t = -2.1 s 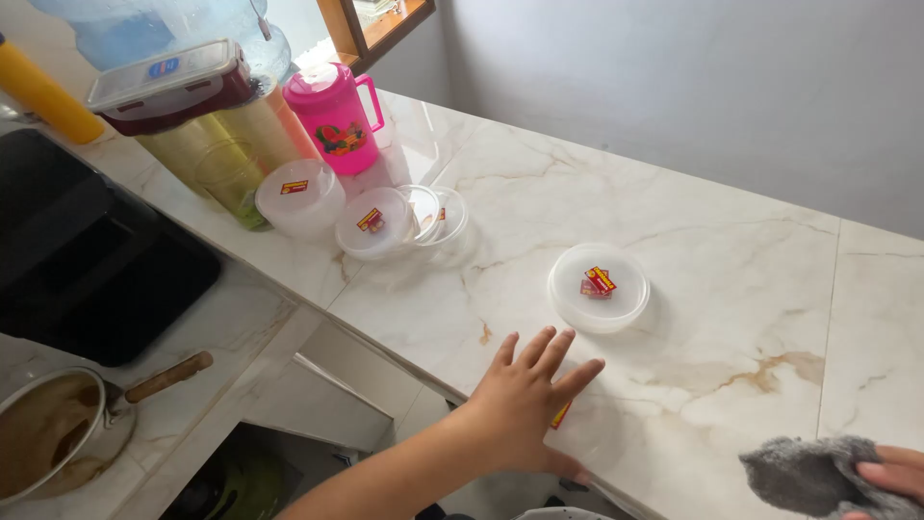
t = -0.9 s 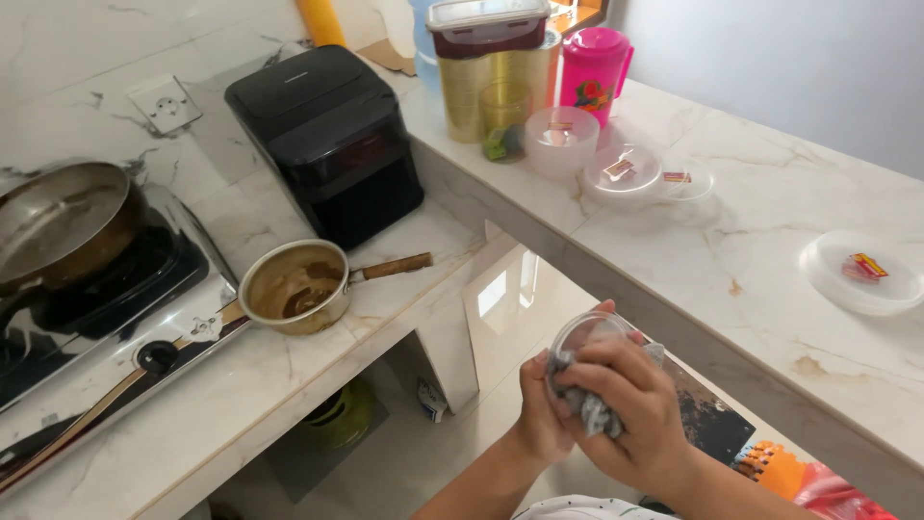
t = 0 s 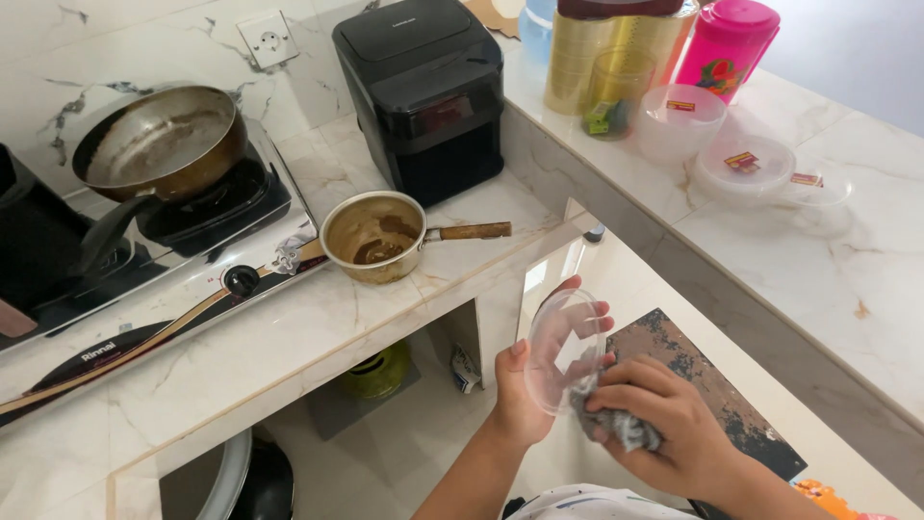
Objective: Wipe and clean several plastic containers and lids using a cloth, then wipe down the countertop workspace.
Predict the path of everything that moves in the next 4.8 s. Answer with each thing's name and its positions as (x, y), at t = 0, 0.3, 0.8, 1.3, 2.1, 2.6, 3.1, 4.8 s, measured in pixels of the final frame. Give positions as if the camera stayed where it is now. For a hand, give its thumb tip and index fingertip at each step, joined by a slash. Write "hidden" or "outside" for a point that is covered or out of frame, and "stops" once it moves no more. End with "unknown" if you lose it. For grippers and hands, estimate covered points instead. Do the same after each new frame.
gray cloth: (614, 419) (701, 376) (639, 369) (623, 330) (871, 423) outside outside outside
clear round lid with red label: (564, 351) (587, 336) (628, 312) (609, 323) (815, 321) outside outside outside
left hand: (521, 341)/(576, 279) (560, 317)/(554, 322) (598, 339)/(601, 290) (590, 339)/(609, 303) (784, 291)/(787, 282) outside outside (838, 332)/(859, 293)
right hand: (605, 438)/(591, 410) (709, 389)/(703, 358) (609, 375)/(610, 338) (609, 331)/(608, 302) (863, 427)/(860, 392) outside outside outside

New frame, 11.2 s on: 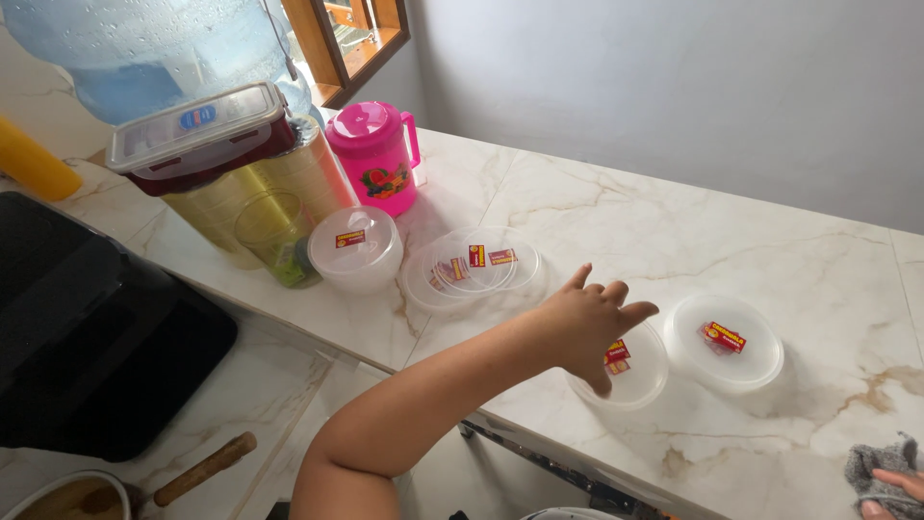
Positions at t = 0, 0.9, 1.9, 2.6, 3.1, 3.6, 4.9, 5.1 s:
gray cloth: (884, 477) (742, 376) (520, 424) (642, 375) (616, 417) (656, 432) outside outside
clear round lid with red label: (616, 358) (719, 381) (382, 424) (492, 404) (583, 425) (694, 440) (773, 342) (773, 343)
left hand: (597, 393)/(653, 308) (725, 449)/(672, 307) (431, 387)/(466, 308) (523, 395)/(512, 301) (580, 391)/(577, 370) (650, 422)/(626, 397) (726, 325)/(714, 288) (729, 328)/(714, 290)
right hand: (860, 501)/(867, 468) (789, 413)/(720, 318) (522, 469)/(497, 426) (636, 386)/(634, 347) (618, 417)/(601, 374) (680, 406)/(644, 376) outside outside

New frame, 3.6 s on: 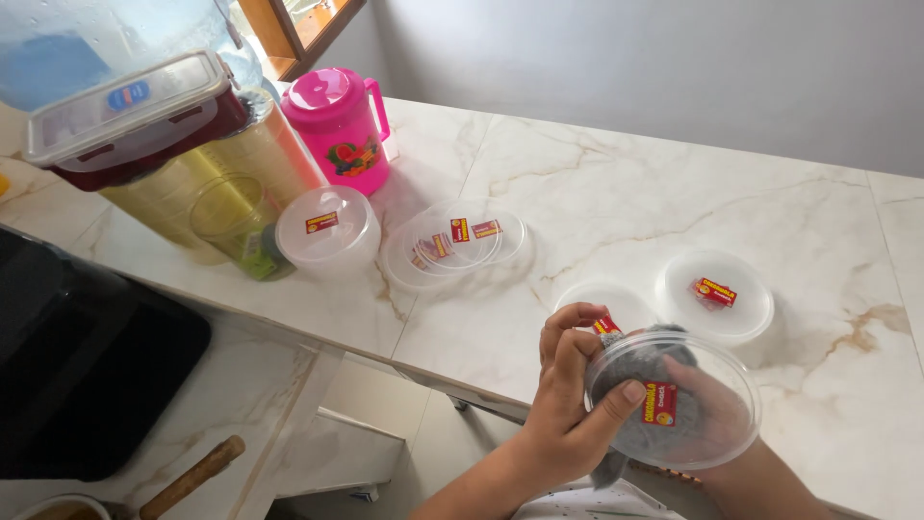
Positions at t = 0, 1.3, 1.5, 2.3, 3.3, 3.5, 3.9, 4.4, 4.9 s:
gray cloth: (647, 397) outside outside outside (738, 421) (798, 395) (766, 423) (753, 349) (903, 395)
clear round lid with red label: (671, 400) (759, 297) (759, 298) (797, 294) (797, 294) (797, 294) (797, 294) (797, 294) hidden
clear round lid with red label: (605, 321) (605, 321) (605, 321) (617, 344) (762, 344) (769, 375) (797, 361) (739, 351) (751, 307)
left hand: (636, 387)/(612, 364) (713, 286)/(700, 249) (716, 288)/(700, 251) (604, 410)/(635, 283) (705, 370)/(771, 315) (722, 394)/(778, 318) (802, 449)/(778, 297) (739, 391)/(811, 331) (740, 372)/(771, 240)
right hand: (670, 370)/(634, 343) outside outside outside (716, 463)/(710, 417) (763, 401)/(781, 363) (747, 443)/(722, 396) (720, 409)/(716, 363) (913, 413)/(912, 380)

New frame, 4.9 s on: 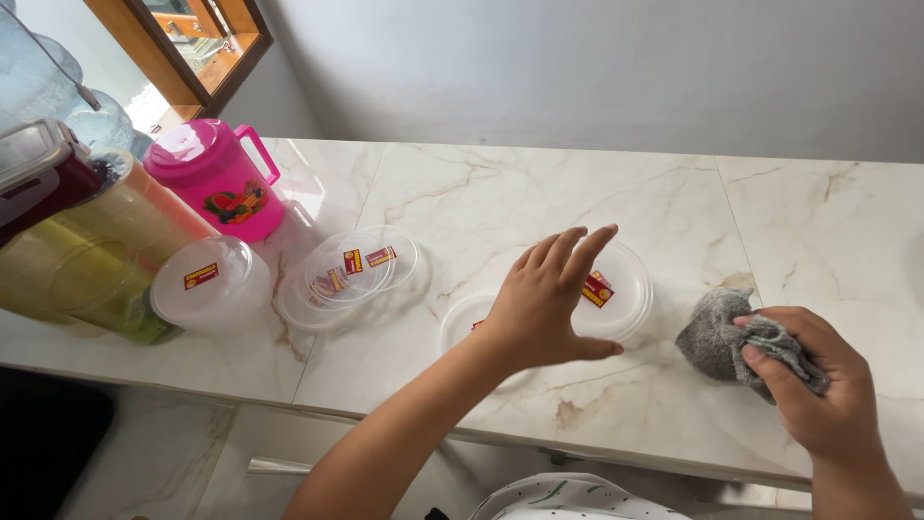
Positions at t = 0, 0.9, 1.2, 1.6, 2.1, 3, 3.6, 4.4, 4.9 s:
gray cloth: (744, 344) (754, 345) (726, 350) (598, 337) (586, 340) (610, 341) (700, 358) (783, 341) (749, 357)
clear round lid with red label: (485, 335) (484, 348) (485, 332) (550, 343) (562, 362) (571, 371) (605, 326) (597, 284) (591, 282)
clear round lid with red label: hidden hidden hidden (481, 343) (481, 343) (481, 343) (481, 343) (481, 343) (496, 356)
left hand: (614, 349)/(609, 227) (495, 415)/(491, 284) (504, 410)/(489, 272) (569, 404)/(591, 309) (588, 426)/(579, 310) (587, 448)/(580, 290) (628, 379)/(625, 261) (620, 343)/(596, 218) (501, 418)/(495, 288)
right hand: (754, 358)/(748, 330) (762, 360)/(767, 332) (735, 370)/(738, 340) (581, 365)/(585, 327) (566, 369)/(566, 346) (592, 386)/(590, 347) (713, 387)/(699, 349) (803, 360)/(805, 330) (760, 382)/(763, 346)

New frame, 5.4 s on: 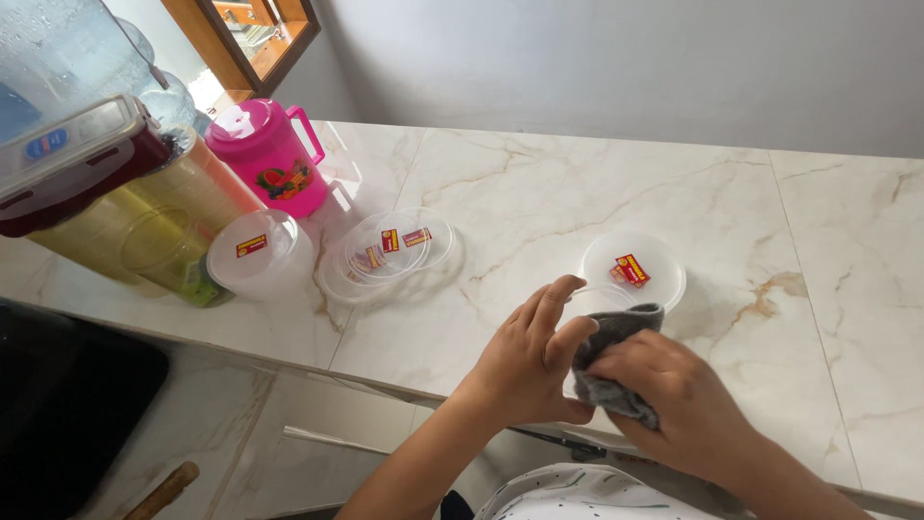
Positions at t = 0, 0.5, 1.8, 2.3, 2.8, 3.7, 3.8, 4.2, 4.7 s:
gray cloth: (618, 361) (650, 365) (835, 415) hidden hidden (691, 365) (669, 399) (770, 399) (781, 406)
clear round lid with red label: (595, 339) (612, 352) (644, 282) (651, 271) (651, 271) (651, 271) (651, 271) hidden hidden
clear round lid with red label: (390, 241) (390, 241) (390, 241) (390, 241) (470, 233) (661, 367) (660, 322) (677, 257) (655, 277)
left hand: (586, 395)/(585, 327) (610, 411)/(604, 338) (662, 333)/(641, 243) (497, 272)/(458, 188) (485, 291)/(458, 188) (654, 361)/(690, 383) (638, 350)/(681, 323) (685, 338)/(685, 200) (656, 348)/(660, 227)
right hand: (609, 413)/(592, 378) (641, 397)/(630, 354) (890, 394)/(852, 362) unknown

